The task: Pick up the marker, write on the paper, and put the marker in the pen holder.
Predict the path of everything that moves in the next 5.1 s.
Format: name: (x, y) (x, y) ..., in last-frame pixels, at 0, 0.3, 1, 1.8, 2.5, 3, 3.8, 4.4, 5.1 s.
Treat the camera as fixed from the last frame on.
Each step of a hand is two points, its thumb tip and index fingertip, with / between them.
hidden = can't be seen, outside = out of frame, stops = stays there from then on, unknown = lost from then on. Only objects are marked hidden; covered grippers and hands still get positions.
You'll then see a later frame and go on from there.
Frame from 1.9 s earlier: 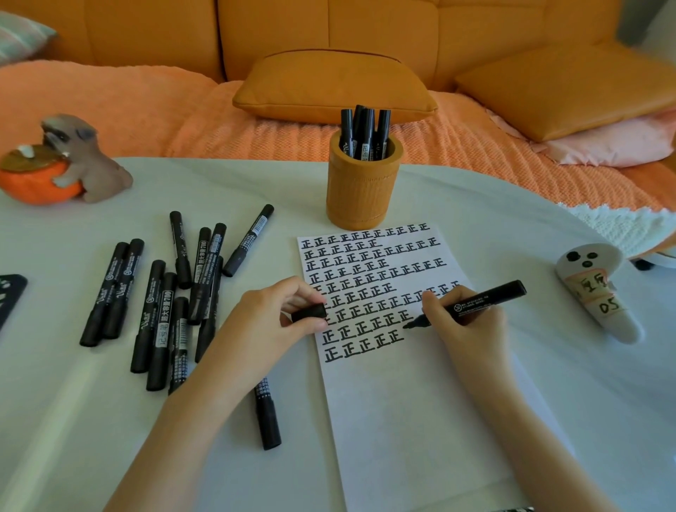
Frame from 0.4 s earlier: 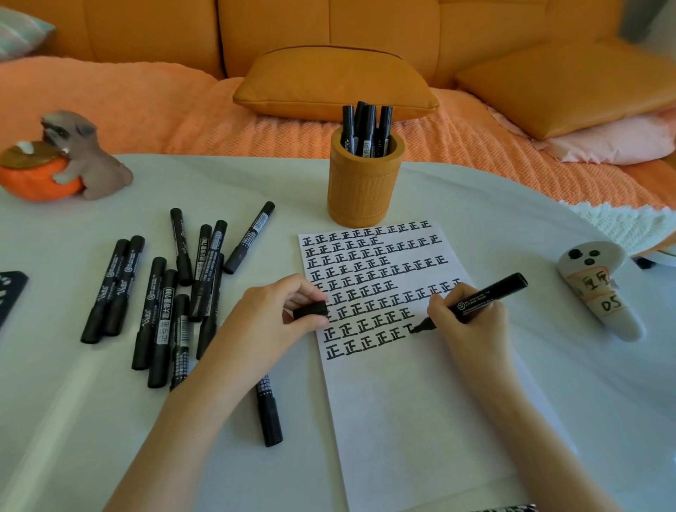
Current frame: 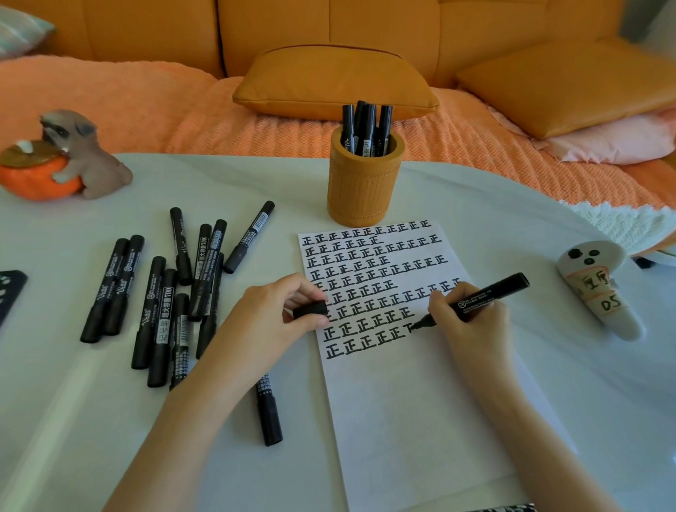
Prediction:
black marker: (471, 302) (474, 302) (467, 303) (467, 304) (476, 300) (474, 287) (411, 293) (399, 288) (356, 272)
black marker cap: (311, 309) (310, 309) (311, 310) (311, 310) (310, 310) (331, 300) hidden hidden hidden
left hand: (333, 321)/(331, 301) (331, 320)/(330, 300) (331, 320)/(331, 300) (331, 321)/(331, 300) (331, 321)/(331, 301) (349, 310)/(354, 288) (378, 323)/(365, 308) (367, 310)/(360, 296) (343, 276)/(340, 276)
right hand: (434, 294)/(446, 320) (435, 294)/(449, 320) (430, 297)/(441, 323) (430, 298)/(444, 321) (438, 299)/(458, 321) (445, 259)/(429, 285) (388, 271)/(404, 303) (374, 264)/(401, 301) (360, 272)/(357, 259)

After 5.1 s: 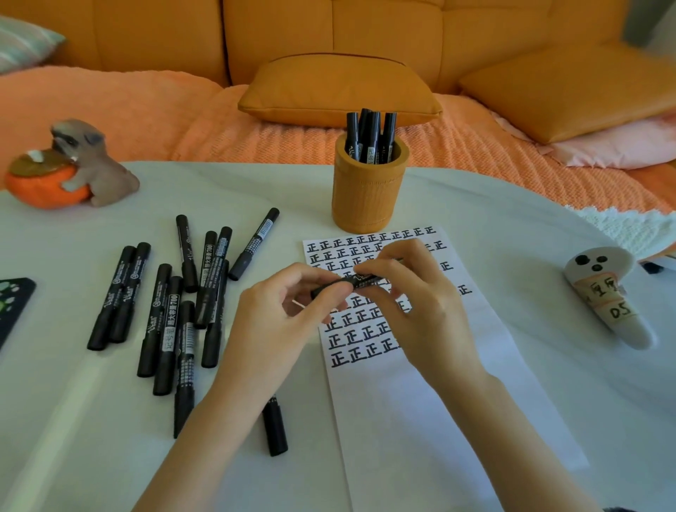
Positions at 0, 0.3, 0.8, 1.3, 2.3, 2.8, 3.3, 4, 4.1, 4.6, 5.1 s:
black marker: (361, 281) (401, 176) (390, 104) (375, 137) stops
black marker: (271, 410) (271, 410) (271, 410) (270, 375) (319, 324) (347, 289) (354, 305) (395, 307) (440, 290) (501, 305) (497, 313)
black marker cap: hidden hidden hidden hidden hidden hidden hidden (325, 346) (322, 334) (315, 330) (320, 336)
left hand: (348, 284)/(345, 284) (294, 285)/(302, 294) (272, 324)/(259, 319) (291, 326)/(274, 313) (330, 309)/(314, 294) (331, 310)/(337, 317) (350, 313)/(359, 330) (366, 332)/(372, 314) (346, 324)/(360, 307) (346, 333)/(328, 314) (345, 342)/(341, 326)
right hand: (365, 280)/(362, 267) (392, 187)/(396, 174) (386, 102)/(393, 85) (377, 146)/(383, 162) (331, 268)/(328, 287) (375, 258)/(361, 274) (359, 268)/(360, 299) (373, 283)/(399, 293) (421, 270)/(416, 269) (446, 281)/(476, 311) (453, 290)/(468, 319)

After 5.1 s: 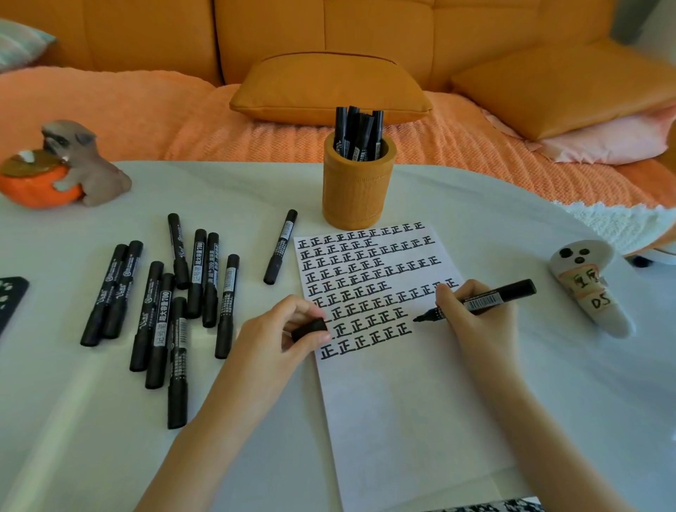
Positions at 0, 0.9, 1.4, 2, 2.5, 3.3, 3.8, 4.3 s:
right hand: (439, 284)/(454, 311) (443, 285)/(459, 312) (440, 295)/(455, 314) (443, 294)/(459, 315) (437, 288)/(453, 316) (435, 297)/(456, 321) (442, 297)/(462, 318) (450, 297)/(464, 314)

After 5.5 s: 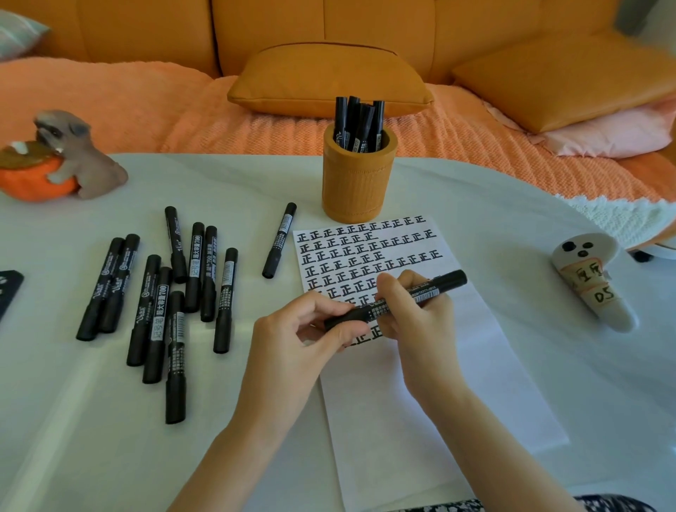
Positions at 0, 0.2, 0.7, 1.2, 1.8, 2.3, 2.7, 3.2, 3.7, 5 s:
black marker: (397, 301) (396, 297) (370, 278) (353, 268) (403, 92) (373, 117) (374, 125) stops
black marker: (280, 240) (280, 240) (280, 240) (280, 240) (280, 240) (277, 238) (278, 239) (339, 237) (353, 245) (487, 276)
left hand: (368, 330)/(355, 317) (369, 328)/(358, 315) (343, 289)/(340, 277) (331, 265)/(329, 263) (280, 271)/(279, 249) (274, 269)/(272, 249) (251, 263)/(252, 247) (295, 269)/(297, 238) (330, 264)/(344, 263) (344, 298)/(334, 275)
right hand: (378, 282)/(400, 307) (375, 284)/(396, 306) (379, 249)/(371, 313) (350, 271)/(350, 258) (404, 86)/(406, 84) (372, 121)/(378, 77) (373, 159)/(380, 128) (326, 218)/(328, 242) (324, 237)/(338, 265) (453, 259)/(442, 270)

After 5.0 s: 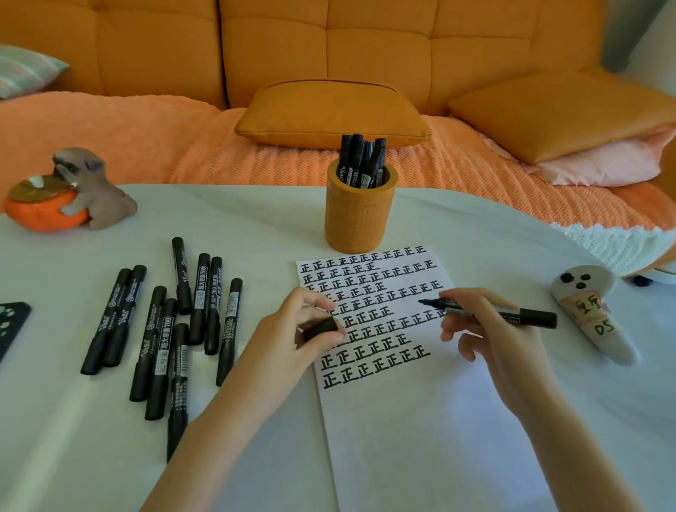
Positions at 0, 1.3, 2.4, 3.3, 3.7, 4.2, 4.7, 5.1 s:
black marker: (488, 311) (487, 324) (491, 324) (494, 322) (490, 324) (491, 324) (489, 325) (497, 323)
left hand: (347, 332)/(338, 309) (344, 344)/(346, 331) stops
right hand: (454, 293)/(444, 304) (442, 308)/(455, 338) (451, 320)/(470, 342) (452, 314)/(469, 341) (448, 309)/(459, 339) (448, 319)/(467, 344) (444, 319)/(463, 345) (455, 321)/(476, 342)

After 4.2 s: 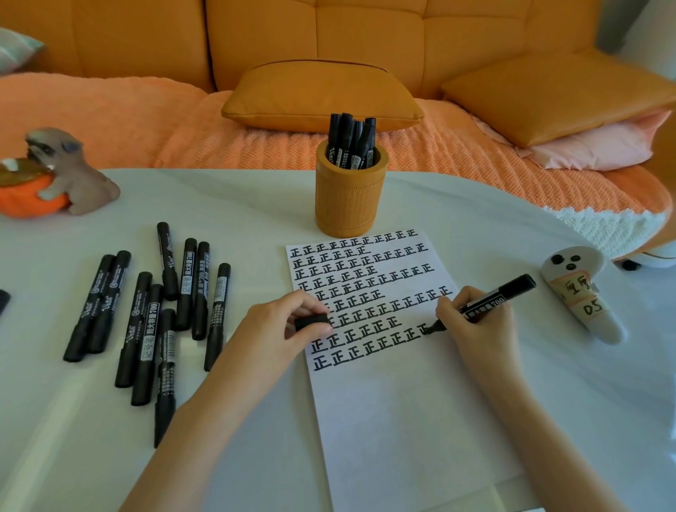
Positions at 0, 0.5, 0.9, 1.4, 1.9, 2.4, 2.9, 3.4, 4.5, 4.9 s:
black marker: (481, 304) (479, 305) (486, 303) (498, 300) (428, 294) (393, 303) (386, 300) (344, 286) (396, 97) (371, 140)
black marker: (218, 316) (218, 316) (218, 316) (218, 316) (218, 316) (218, 316) (218, 316) (218, 316) (218, 316) (229, 297)
black marker cap: (312, 321) (312, 321) (311, 321) (313, 319) (333, 315) hidden hidden hidden hidden hidden
left hand: (334, 325)/(335, 314) (334, 325)/(336, 313) (334, 326)/(335, 315) (335, 323)/(337, 311) (356, 325)/(343, 306) (367, 329)/(346, 318) (363, 324)/(346, 315) (327, 293)/(317, 284) (242, 307)/(248, 285) (242, 310)/(253, 286)
right hand: (438, 301)/(457, 325) (435, 301)/(454, 327) (446, 303)/(466, 323) (452, 287)/(463, 316) (398, 269)/(417, 297) (372, 282)/(394, 312) (365, 287)/(378, 303) (361, 276)/(369, 299) (393, 102)/(426, 58) (359, 139)/(369, 100)

